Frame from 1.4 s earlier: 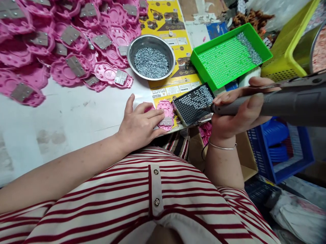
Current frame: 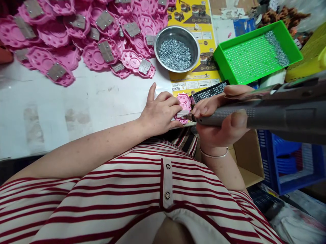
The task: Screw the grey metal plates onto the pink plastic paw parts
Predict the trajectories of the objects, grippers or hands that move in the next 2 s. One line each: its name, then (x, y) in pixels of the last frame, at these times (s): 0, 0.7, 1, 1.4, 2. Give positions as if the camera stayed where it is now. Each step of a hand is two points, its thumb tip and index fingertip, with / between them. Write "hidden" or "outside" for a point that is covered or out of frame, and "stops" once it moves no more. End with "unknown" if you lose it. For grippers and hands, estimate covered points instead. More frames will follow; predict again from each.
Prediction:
grey electric screwdriver: (265, 114) (261, 103) (261, 109) (261, 110) (264, 102)
right hand: (226, 119)/(225, 90) (210, 109)/(206, 87) (221, 112)/(219, 86) (216, 113)/(216, 87) (204, 113)/(200, 92)

